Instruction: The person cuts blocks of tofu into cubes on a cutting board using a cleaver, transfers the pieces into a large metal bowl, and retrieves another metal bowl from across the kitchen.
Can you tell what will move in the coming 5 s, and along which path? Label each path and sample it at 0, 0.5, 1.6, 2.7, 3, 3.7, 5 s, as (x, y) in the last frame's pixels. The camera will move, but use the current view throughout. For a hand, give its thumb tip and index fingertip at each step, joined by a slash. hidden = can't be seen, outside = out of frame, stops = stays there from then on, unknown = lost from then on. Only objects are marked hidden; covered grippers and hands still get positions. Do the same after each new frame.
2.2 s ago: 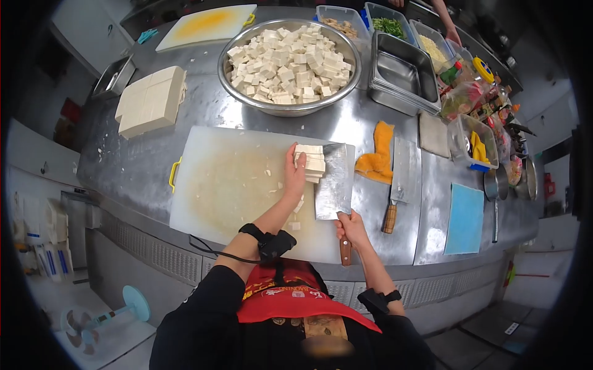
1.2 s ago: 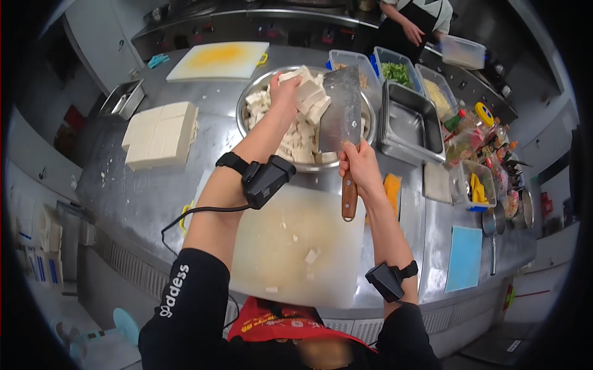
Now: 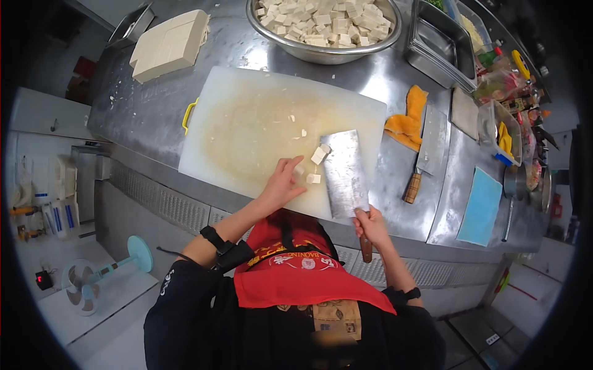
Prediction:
cleaver with wooden handle: (347, 180) (331, 176) (320, 155) (305, 145) stops
large metal bowl of tofu cubes: (323, 22) (323, 22) (323, 22) (323, 11) (322, 12) (315, 11) outside
few small tofu scraps: (317, 161) (320, 144) hidden hidden hidden hidden hidden
left hand: (304, 195)/(301, 160) (339, 172)/(330, 141) (169, 172)/(171, 173) (171, 88)/(177, 92) (236, 36)/(242, 39) (256, 33)/(260, 35) (153, 142)/(156, 138)
right hand: (356, 210)/(355, 213) (339, 206)/(339, 210) (344, 187)/(348, 167) (351, 49)/(340, 48) (350, 48)/(342, 49) (354, 47)/(344, 48) (323, 11)/(311, 19)

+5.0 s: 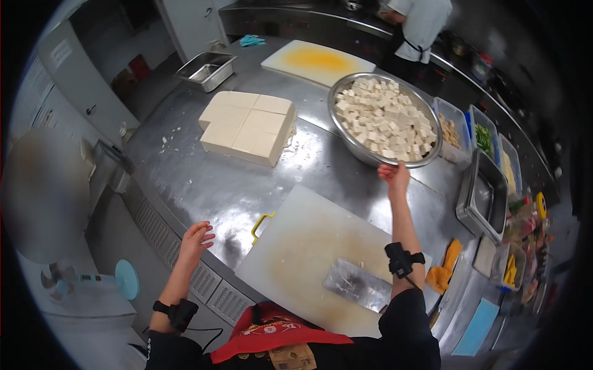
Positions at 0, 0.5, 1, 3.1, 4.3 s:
large metal bowl of tofu cubes: (385, 121) (387, 109) stops
left hand: (204, 228)/(207, 224) (165, 282)/(167, 280) (143, 293)/(145, 291) (119, 107)/(122, 108) (179, 52)/(178, 54)
right hand: (401, 159)/(387, 163) (399, 140)/(390, 141) (204, 176)/(192, 179) (149, 78)/(149, 79) (222, 3)/(222, 5)

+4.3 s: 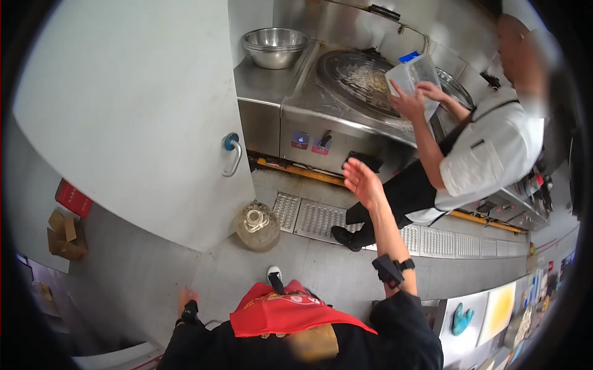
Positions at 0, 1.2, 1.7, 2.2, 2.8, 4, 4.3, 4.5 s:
empty large metal bowl: (275, 45) hidden (285, 25) (295, 24) (329, 141) outside hidden hidden

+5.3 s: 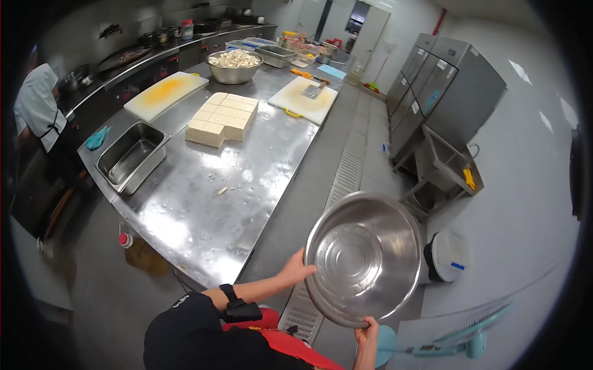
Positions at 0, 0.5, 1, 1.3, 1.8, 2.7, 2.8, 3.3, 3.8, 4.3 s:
empty large metal bowl: (363, 259) (376, 146) (338, 81) (318, 68) (303, 67) (290, 91) stops
left hand: (314, 267)/(315, 250) (333, 146)/(331, 142) (242, 145)/(244, 147) (207, 217)/(203, 216) (218, 323)/(213, 327) (216, 283)/(213, 282) (227, 280)/(225, 280) (237, 239)/(236, 239) (297, 299)/(296, 299) (307, 277)/(306, 277)
right hand: (364, 318)/(366, 317) (394, 188)/(396, 188) (358, 106)/(357, 105) (337, 84)/(336, 85) (323, 85)/(319, 88) (311, 108)/(310, 108) (311, 107)/(310, 107) stops

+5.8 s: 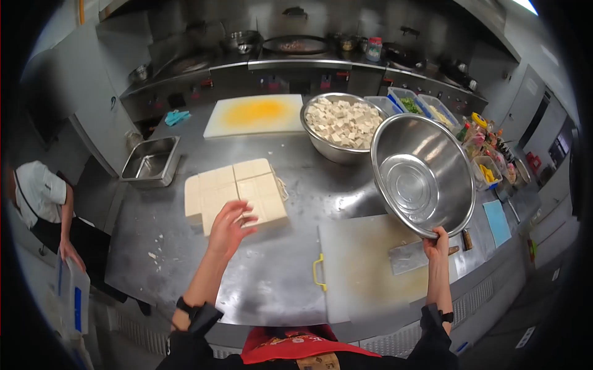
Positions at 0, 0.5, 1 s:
left hand: (238, 210)/(244, 203) (333, 145)/(330, 147) (335, 145)/(337, 147)
right hand: (434, 228)/(436, 228) (443, 222)/(442, 216) (441, 226)/(439, 219)

